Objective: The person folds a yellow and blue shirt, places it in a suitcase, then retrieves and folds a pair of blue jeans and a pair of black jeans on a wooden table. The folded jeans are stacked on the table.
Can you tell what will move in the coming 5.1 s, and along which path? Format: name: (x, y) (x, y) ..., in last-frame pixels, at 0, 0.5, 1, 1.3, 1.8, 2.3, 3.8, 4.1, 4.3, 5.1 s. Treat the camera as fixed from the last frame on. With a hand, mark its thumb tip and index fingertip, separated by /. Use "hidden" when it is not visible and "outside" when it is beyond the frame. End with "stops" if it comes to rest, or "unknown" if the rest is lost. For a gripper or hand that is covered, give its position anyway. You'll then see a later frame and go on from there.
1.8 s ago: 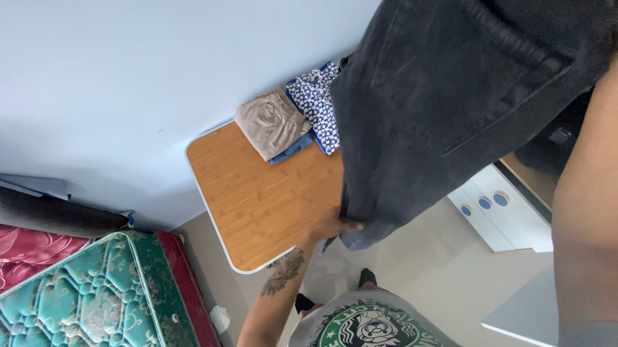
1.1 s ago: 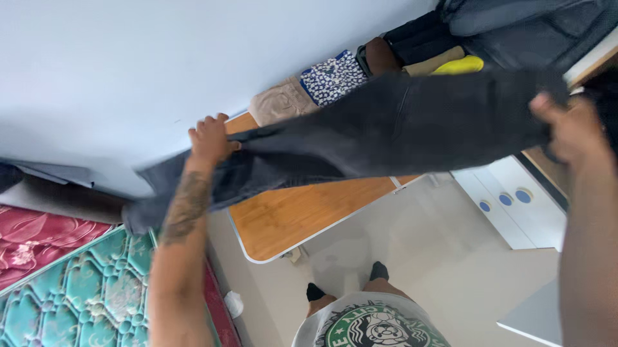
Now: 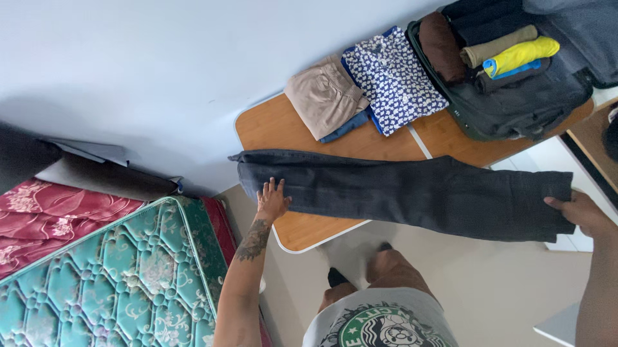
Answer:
black jeans: (406, 193) (414, 197) (405, 190) (406, 192) (401, 192) (408, 197) (357, 178) stops
left hand: (290, 199)/(281, 180) (283, 185)/(268, 155) (277, 188)/(260, 164) (279, 185)/(270, 179) (260, 166)/(250, 160) (317, 210)/(321, 189) (365, 203)/(369, 190) (386, 207)/(397, 190) (385, 208)/(396, 191) (390, 210)/(411, 192)
right hand: (537, 196)/(553, 193) (541, 195)/(559, 194) (543, 195)/(550, 196) (544, 200)/(550, 201) (551, 210)/(558, 210) (540, 207)/(549, 207) (464, 180)/(470, 170) (406, 159)/(416, 157) (410, 147)/(411, 144) (428, 186)/(437, 170)

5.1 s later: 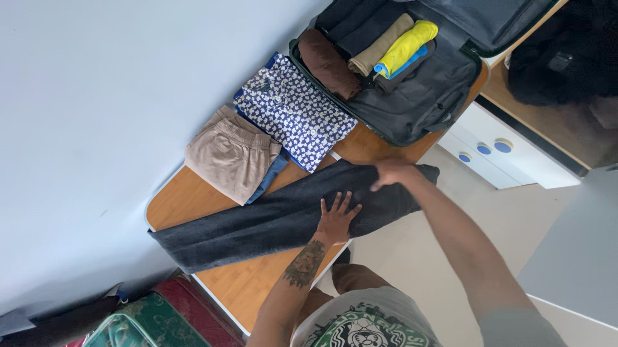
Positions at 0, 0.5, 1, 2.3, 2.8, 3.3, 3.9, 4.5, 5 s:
black jeans: (301, 212) (295, 211) (295, 211) (299, 215) (272, 232) (241, 249) (273, 254) (282, 260) (287, 266)
left hand: (348, 233)/(360, 205) (339, 229)/(344, 200) (338, 229)/(338, 197) (173, 260)/(164, 280) (117, 285)/(121, 269) (207, 256)/(199, 247) (245, 274)/(232, 253) (220, 271)/(208, 252) (228, 286)/(218, 265)
right hand: (374, 190)/(377, 168) (367, 155)/(366, 145) (334, 169)/(331, 156) (331, 210)/(333, 185) (305, 229)/(312, 201) (246, 261)/(248, 232) (314, 286)/(312, 271) (340, 238)/(355, 234) (353, 231)/(351, 226)

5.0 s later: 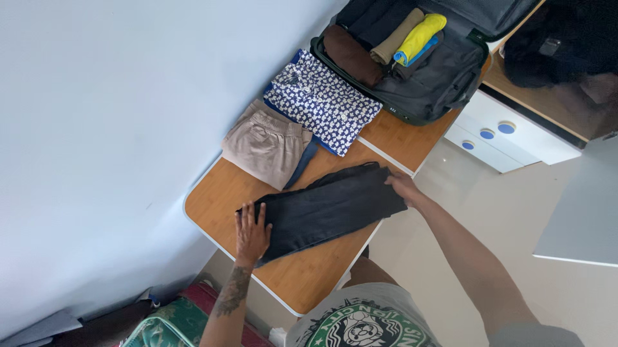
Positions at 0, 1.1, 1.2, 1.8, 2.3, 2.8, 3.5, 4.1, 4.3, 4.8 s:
black jeans: (323, 210) (340, 186) (339, 183) (337, 175) (324, 171) (321, 176) (291, 186) (304, 187) (314, 178) (328, 173)
left hand: (270, 224)/(261, 204) (327, 205)/(319, 181) (327, 200)/(318, 177) (305, 198)/(294, 176) (277, 197)/(242, 194) (266, 206)/(248, 214) (229, 212)/(223, 214) (268, 188)/(255, 187) (310, 170)/(298, 168) (329, 180)/(315, 162)
right hand: (386, 180)/(384, 178) (330, 190)/(324, 170) (327, 192)/(321, 172) (357, 160)/(354, 139) (344, 161)/(338, 140) (315, 184)/(304, 162) (304, 186)/(300, 163) (312, 185)/(308, 160) (326, 172)/(327, 149) (348, 158)/(348, 143)

